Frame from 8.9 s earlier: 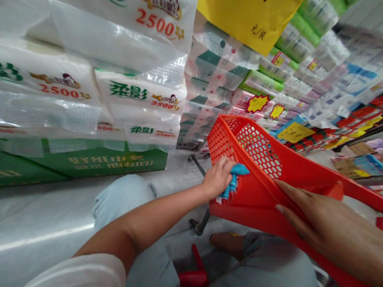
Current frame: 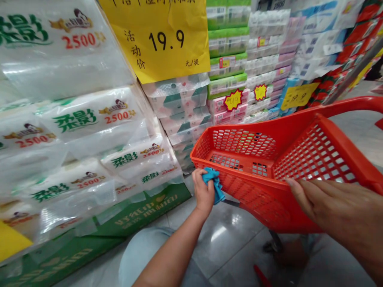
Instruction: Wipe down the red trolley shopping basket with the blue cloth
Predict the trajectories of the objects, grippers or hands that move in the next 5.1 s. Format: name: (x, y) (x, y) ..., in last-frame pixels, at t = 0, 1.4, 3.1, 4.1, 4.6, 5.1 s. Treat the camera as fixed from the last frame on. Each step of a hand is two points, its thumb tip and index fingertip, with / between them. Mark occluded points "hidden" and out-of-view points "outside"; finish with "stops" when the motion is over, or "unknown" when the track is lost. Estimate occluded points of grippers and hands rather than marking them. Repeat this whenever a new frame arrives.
red trolley shopping basket: (278, 171) (265, 166) (265, 173) (256, 178) (254, 174) (254, 171)
blue cloth: (214, 183) (207, 205) (213, 195) (195, 218) stops
left hand: (206, 180)/(204, 173) (194, 194)/(191, 187) (212, 185)/(216, 175) (191, 215)/(191, 205) unknown
right hand: (291, 186)/(306, 195) (237, 185)/(251, 191) (270, 208)/(286, 209) (268, 222)/(282, 237) (262, 219)/(276, 232) (258, 210)/(269, 219)

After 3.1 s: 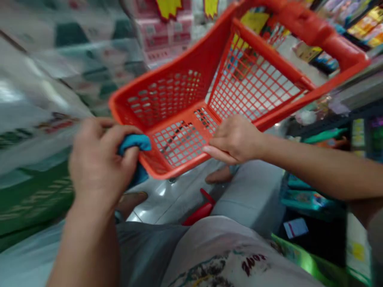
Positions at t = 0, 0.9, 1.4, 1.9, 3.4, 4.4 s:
red trolley shopping basket: (200, 112) (188, 118) (185, 113) (186, 109) (212, 128) hidden
blue cloth: (135, 153) (112, 187) (119, 185) (124, 183) (116, 184) (146, 197)
left hand: (132, 139)/(136, 125) (105, 185)/(101, 173) unknown
right hand: (203, 151)/(219, 148) (198, 166)/(211, 175) (193, 164)/(206, 173) (189, 157)/(202, 162) (231, 144)/(242, 157) unknown

